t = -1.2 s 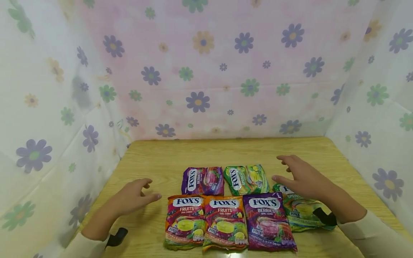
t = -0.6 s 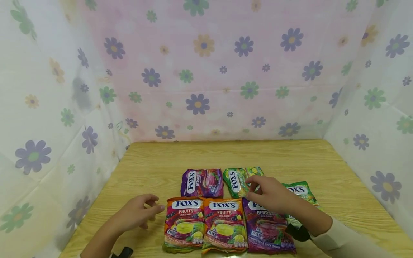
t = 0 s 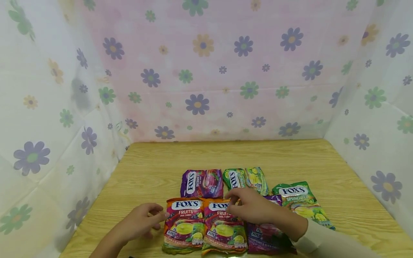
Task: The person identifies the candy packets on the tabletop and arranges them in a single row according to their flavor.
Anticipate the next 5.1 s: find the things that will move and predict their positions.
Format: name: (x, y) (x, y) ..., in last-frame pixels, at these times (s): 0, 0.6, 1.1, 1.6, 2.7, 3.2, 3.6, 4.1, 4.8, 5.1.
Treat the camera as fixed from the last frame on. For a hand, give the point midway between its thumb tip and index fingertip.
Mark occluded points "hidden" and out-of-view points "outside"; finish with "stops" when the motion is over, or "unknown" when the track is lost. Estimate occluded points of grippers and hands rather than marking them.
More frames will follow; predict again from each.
orange Fox's Fruits candy packet: (184, 225) (184, 225) (184, 225) (181, 224) (180, 224) (176, 218) (175, 208) (175, 186) (165, 162) (160, 157)
left hand: (162, 212) (167, 212) (166, 213) (163, 211) (161, 211) (160, 205) (158, 195) (157, 174) (146, 153) (141, 149)
right hand: (220, 203) (200, 211) (198, 211) (193, 213) (194, 215) (193, 206) (193, 196) (193, 177) (181, 153) (175, 151)

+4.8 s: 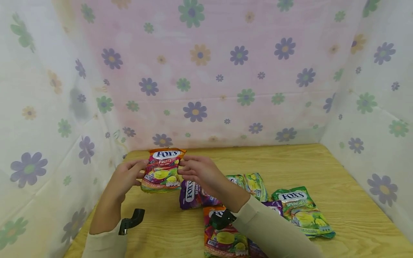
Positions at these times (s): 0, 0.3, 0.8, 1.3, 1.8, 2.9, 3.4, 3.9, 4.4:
orange Fox's Fruits candy packet: (163, 169) (157, 164) (154, 164) (150, 168) (149, 172) stops
left hand: (144, 160) (139, 157) (136, 155) (133, 161) (131, 167) (123, 182) (122, 182) (123, 181) (125, 179)
right hand: (180, 159) (173, 158) (165, 160) (159, 165) (157, 171) (160, 177) (158, 180) (159, 178) (160, 176)

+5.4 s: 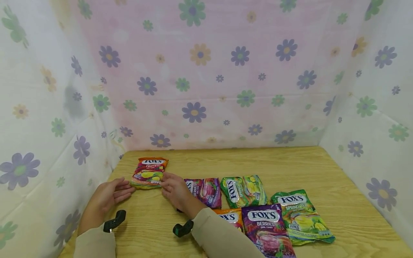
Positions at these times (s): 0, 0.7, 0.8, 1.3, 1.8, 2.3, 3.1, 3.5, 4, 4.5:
left hand: (123, 179) (122, 180) (122, 180) (122, 178) (134, 165) (160, 170) (178, 186) (182, 190) (190, 207) (195, 214)
right hand: (158, 177) (159, 177) (159, 177) (158, 174) (153, 175) (170, 178) (207, 187) (229, 190) (241, 194) (239, 207)

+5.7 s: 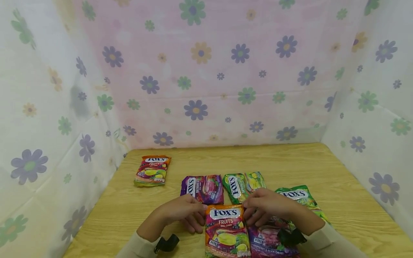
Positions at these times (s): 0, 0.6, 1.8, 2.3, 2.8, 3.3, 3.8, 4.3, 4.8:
orange Fox's Fruits candy packet: (226, 231) (223, 225) (223, 223) (223, 222) (222, 220) (221, 212) (216, 200) (210, 185) (199, 170)
left hand: (202, 213) (200, 204) (203, 212) (203, 213) (203, 211) (201, 204) (197, 191) (188, 176) (176, 163)
right hand: (239, 205) (239, 197) (236, 204) (236, 203) (236, 199) (235, 192) (232, 181) (226, 168) (213, 157)

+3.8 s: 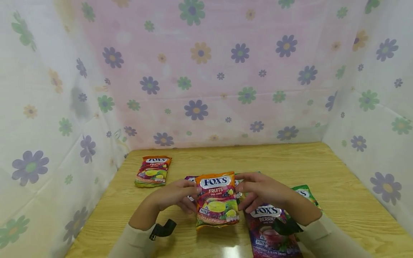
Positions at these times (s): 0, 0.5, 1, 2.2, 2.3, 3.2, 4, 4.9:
orange Fox's Fruits candy packet: (217, 200) (210, 185) (199, 170) (178, 152) (178, 153) (178, 162) (179, 167) (180, 170)
left hand: (197, 191) (188, 176) (176, 163) (158, 152) (158, 153) (158, 158) (160, 162) (162, 166)
right hand: (232, 181) (226, 168) (213, 157) (188, 151) (188, 151) (187, 163) (188, 167) (188, 169)

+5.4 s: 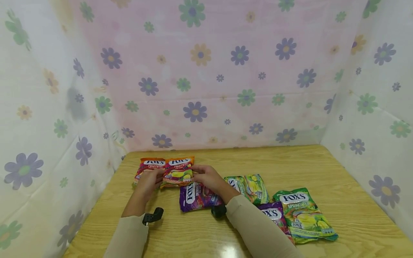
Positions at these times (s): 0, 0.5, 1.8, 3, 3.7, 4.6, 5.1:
left hand: (159, 169) (160, 170) (173, 165) (186, 195) (191, 210) (190, 211) (187, 211)
right hand: (186, 172) (186, 172) (193, 164) (199, 168) (200, 168) (198, 176) (201, 179)

